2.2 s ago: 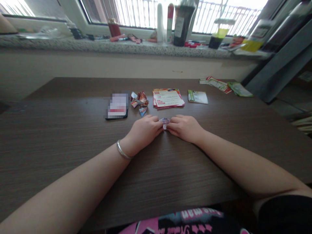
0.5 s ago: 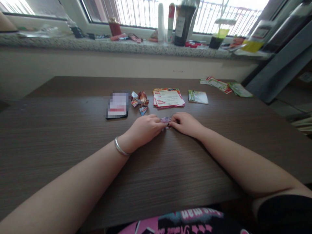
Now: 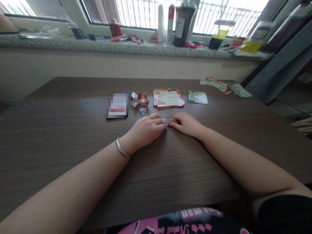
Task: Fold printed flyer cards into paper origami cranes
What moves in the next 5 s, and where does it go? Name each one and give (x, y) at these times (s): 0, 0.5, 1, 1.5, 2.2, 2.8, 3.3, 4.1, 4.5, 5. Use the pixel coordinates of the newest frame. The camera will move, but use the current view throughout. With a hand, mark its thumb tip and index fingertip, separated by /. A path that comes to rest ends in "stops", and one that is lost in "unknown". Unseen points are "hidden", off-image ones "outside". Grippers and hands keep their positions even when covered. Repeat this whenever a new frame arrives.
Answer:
left hand: (164, 129)/(166, 127) (163, 128)/(167, 126) (164, 129)/(167, 127) (163, 130)/(166, 128) (162, 132)/(169, 127) (162, 130)/(166, 128) (156, 130)/(160, 131) (162, 130)/(169, 126) (161, 128)/(167, 125) (164, 128)/(166, 126)
right hand: (169, 124)/(174, 126) (169, 124)/(174, 126) (170, 123)/(174, 126) (170, 123)/(174, 125) (172, 124)/(171, 126) (176, 124)/(176, 128) (178, 126)/(176, 128) (175, 123)/(174, 126) (176, 122)/(171, 118) (175, 126)/(168, 126)

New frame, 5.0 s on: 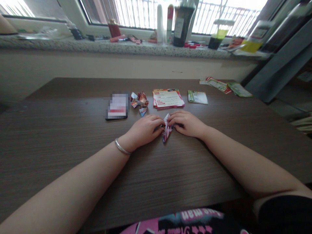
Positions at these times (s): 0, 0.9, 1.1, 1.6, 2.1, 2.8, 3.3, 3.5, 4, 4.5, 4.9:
left hand: (164, 128)/(166, 126) (164, 129)/(160, 128) (163, 129)/(159, 128) (163, 130)/(161, 129) (161, 132)/(168, 128) (161, 132)/(166, 129) (162, 132)/(166, 129) (162, 131)/(166, 129) (163, 132)/(166, 129) (159, 132)/(164, 131) (159, 132)/(163, 132)
right hand: (175, 126)/(168, 127) (168, 131)/(168, 127) (167, 131)/(167, 128) (169, 128)/(169, 128) (170, 126)/(174, 128) (171, 125)/(175, 127) (170, 124)/(175, 127) (170, 124)/(176, 127) (171, 126)/(176, 127) (172, 126)/(176, 125) (173, 127)/(176, 126)

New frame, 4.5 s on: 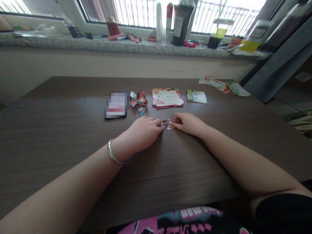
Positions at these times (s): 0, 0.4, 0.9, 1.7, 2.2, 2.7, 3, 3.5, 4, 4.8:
left hand: (158, 131)/(163, 130) (158, 131)/(162, 131) (161, 131)/(167, 128) (162, 131)/(168, 129) (163, 130)/(166, 128) (163, 128)/(160, 128) (162, 127)/(161, 124) (162, 125)/(162, 125) (162, 124)/(162, 125) (162, 127)/(160, 126)
right hand: (171, 125)/(175, 124) (172, 126)/(175, 125) (172, 126)/(173, 125) (171, 126)/(170, 127) (169, 130)/(168, 128) (168, 129)/(168, 128) (168, 129)/(168, 128) (168, 125)/(168, 126) stops

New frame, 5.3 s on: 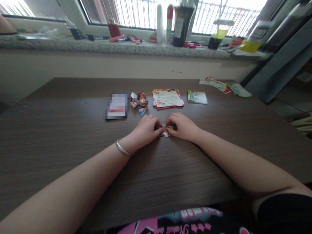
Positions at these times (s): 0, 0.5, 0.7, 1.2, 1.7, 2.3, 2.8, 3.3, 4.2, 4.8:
left hand: (163, 129)/(159, 129) (163, 128)/(161, 129) (161, 127)/(160, 129) (157, 128)/(159, 130) (153, 124)/(153, 127) (160, 125)/(158, 123) (161, 128)/(163, 125) (160, 126)/(162, 127) (162, 126)/(162, 125) (163, 128)/(163, 128)
right hand: (167, 129)/(167, 127) (166, 127)/(167, 127) (166, 128)/(169, 127) (168, 127)/(171, 128) (172, 123)/(174, 123) (172, 123)/(174, 124) (169, 127)/(168, 126) (168, 132)/(167, 129) (169, 129)/(170, 128) (170, 129)/(170, 129)

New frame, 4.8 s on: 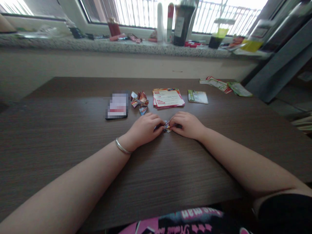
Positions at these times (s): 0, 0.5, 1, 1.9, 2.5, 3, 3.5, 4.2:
left hand: (164, 128)/(164, 127) (165, 134)/(164, 127) (164, 125)/(165, 124) (163, 127)/(162, 124) (166, 133)/(165, 130) (163, 129)/(163, 126) stops

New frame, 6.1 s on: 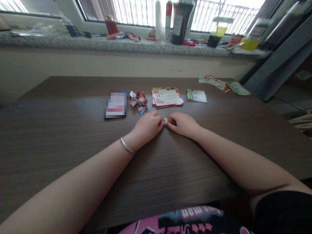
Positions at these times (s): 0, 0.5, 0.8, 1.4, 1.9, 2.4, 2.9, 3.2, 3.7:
left hand: (163, 123)/(159, 126) (162, 124)/(161, 123) (159, 124)/(161, 125) (158, 125)/(162, 127) (162, 129)/(165, 127) (160, 130)/(165, 127) (160, 130)/(163, 128) (158, 130)/(160, 129) (154, 130)/(153, 132)
right hand: (166, 124)/(171, 126) (167, 125)/(169, 124) (167, 125)/(170, 124) (168, 125)/(169, 124) (169, 124)/(170, 123) (171, 127)/(169, 127) (173, 127)/(174, 128) stops

